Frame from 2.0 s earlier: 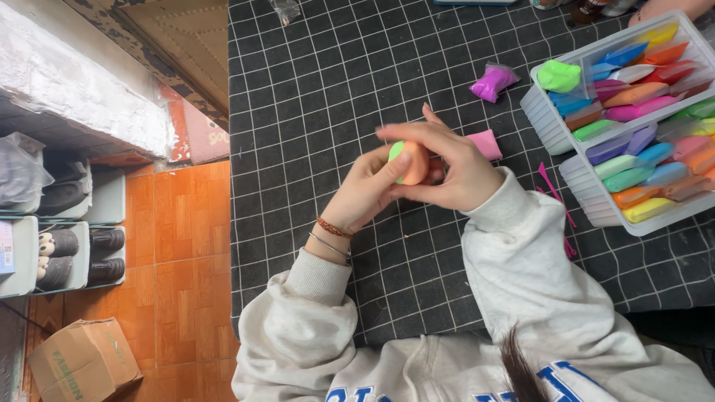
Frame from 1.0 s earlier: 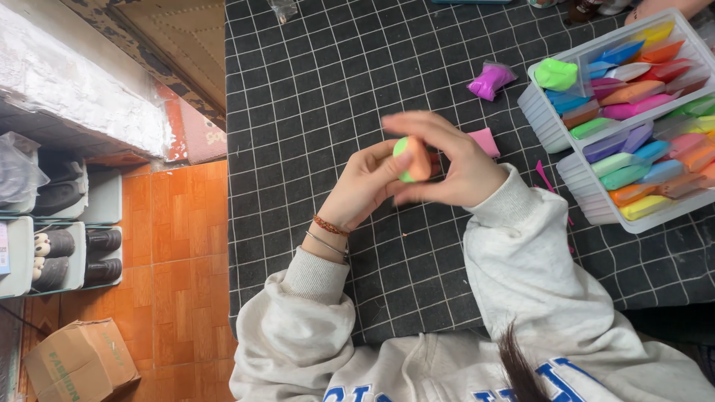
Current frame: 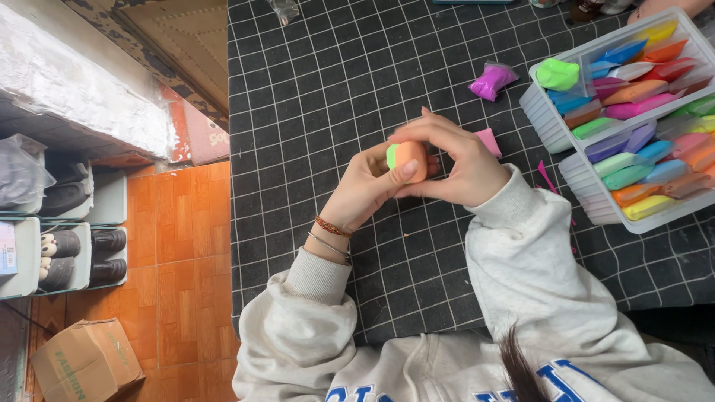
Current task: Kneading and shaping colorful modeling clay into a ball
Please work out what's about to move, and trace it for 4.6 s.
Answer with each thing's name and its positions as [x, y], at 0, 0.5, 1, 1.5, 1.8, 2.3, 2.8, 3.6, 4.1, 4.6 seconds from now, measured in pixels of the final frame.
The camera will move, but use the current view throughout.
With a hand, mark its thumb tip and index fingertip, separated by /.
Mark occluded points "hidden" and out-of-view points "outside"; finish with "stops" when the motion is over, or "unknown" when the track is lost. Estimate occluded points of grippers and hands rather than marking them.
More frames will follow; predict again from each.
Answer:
left hand: [421, 159]/[426, 146] [419, 157]/[427, 150] [412, 151]/[427, 157] [413, 154]/[422, 144] [417, 156]/[425, 146] [413, 153]/[428, 155] [408, 149]/[420, 153] [418, 155]/[427, 148] [415, 154]/[430, 160] [413, 161]/[424, 174]
right hand: [393, 199]/[391, 136] [392, 192]/[385, 142] [394, 191]/[393, 145] [392, 193]/[394, 144] [393, 192]/[394, 142] [392, 201]/[390, 142] [390, 197]/[390, 143] [401, 194]/[398, 147] [399, 199]/[395, 139] [393, 201]/[394, 156]

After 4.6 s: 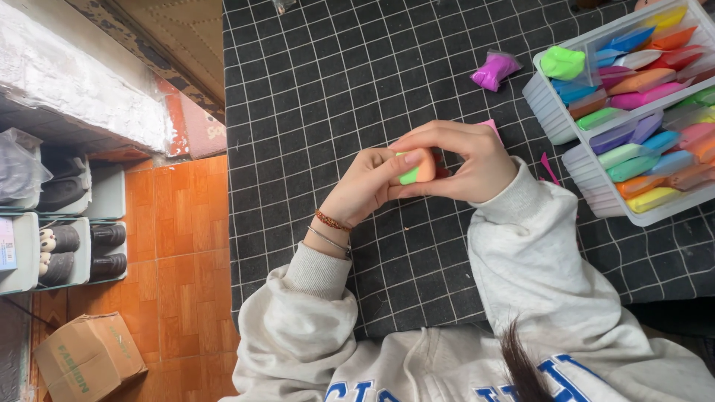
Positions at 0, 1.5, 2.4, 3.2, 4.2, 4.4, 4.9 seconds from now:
orange and green clay lump: [416, 165] [414, 145] [415, 148] [414, 139] [405, 158] [406, 161] [406, 153]
left hand: [413, 155]/[425, 168] [413, 139]/[425, 128] [415, 146]/[423, 133] [395, 133]/[416, 119] [404, 139]/[424, 158] [407, 141]/[423, 164] [410, 141]/[427, 144]
right hand: [393, 196]/[393, 150] [387, 179]/[394, 114] [392, 159]/[399, 126] [392, 159]/[403, 118] [400, 188]/[394, 129] [400, 185]/[398, 135] [403, 175]/[400, 125]

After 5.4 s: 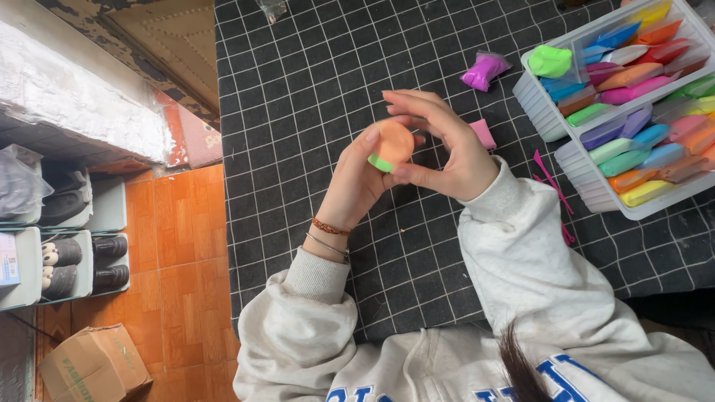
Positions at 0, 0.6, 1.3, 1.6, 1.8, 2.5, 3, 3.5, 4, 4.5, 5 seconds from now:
orange and green clay lump: [390, 145] [390, 136] [392, 141] [392, 146] [390, 147] [395, 151] [399, 154] [396, 158] [401, 162] stops
left hand: [379, 128]/[408, 119] [371, 132]/[390, 102] [368, 124]/[413, 126] [390, 128]/[413, 148] [387, 127]/[410, 145] [397, 145]/[409, 151] [396, 144]/[405, 153] [397, 140]/[410, 157] [401, 154]/[407, 165] [405, 154]/[408, 161] [407, 160]/[406, 162]
right hand: [388, 175]/[387, 100] [373, 164]/[384, 92] [376, 175]/[396, 109] [377, 172]/[378, 121] [373, 168]/[378, 124] [374, 172]/[373, 132] [367, 175]/[389, 131] [367, 185]/[365, 136] [369, 183]/[372, 145] [362, 194]/[369, 159] [362, 190]/[367, 159]

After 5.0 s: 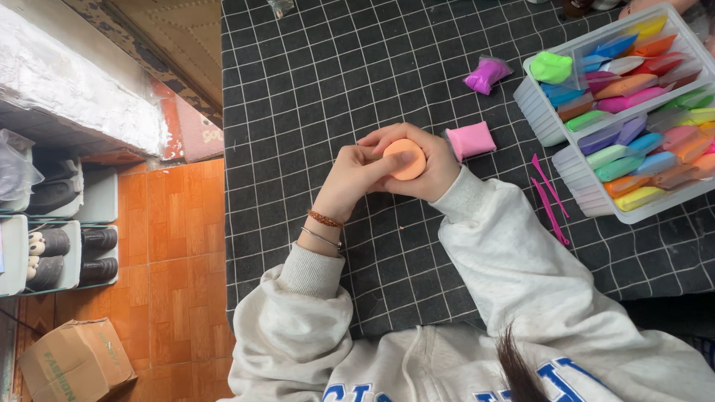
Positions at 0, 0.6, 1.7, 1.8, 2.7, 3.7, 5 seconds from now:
orange and green clay lump: [404, 160] [405, 158] [412, 158] [411, 154] [408, 160] [409, 152] [387, 132]
left hand: [411, 155]/[409, 159] [411, 146]/[413, 153] [416, 157]/[411, 152] [413, 154]/[410, 151] [415, 159]/[412, 155] [415, 147]/[416, 151] [324, 109]/[364, 97]
right hand: [366, 184]/[372, 152] [372, 176]/[376, 148] [377, 169]/[378, 151] [376, 167]/[381, 145] [373, 171]/[380, 153] [374, 170]/[386, 141] [364, 159]/[384, 103]

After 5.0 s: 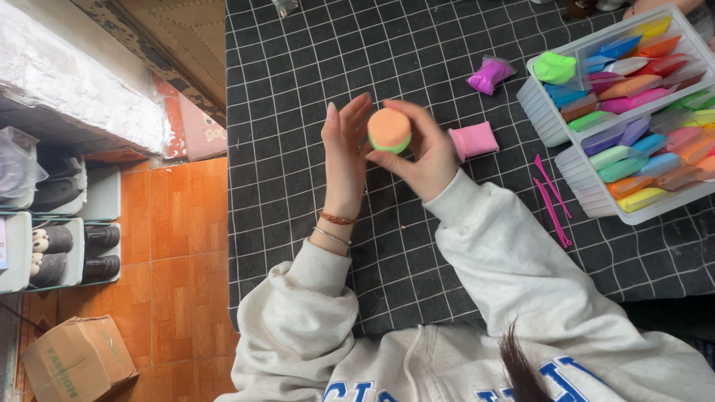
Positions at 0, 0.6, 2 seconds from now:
orange and green clay lump: [389, 131] [390, 174] [410, 166]
left hand: [326, 108]/[366, 96] [329, 114]/[377, 93] [370, 149]/[398, 96]
right hand: [365, 157]/[386, 102] [432, 111]/[392, 83] [476, 62]/[424, 40]

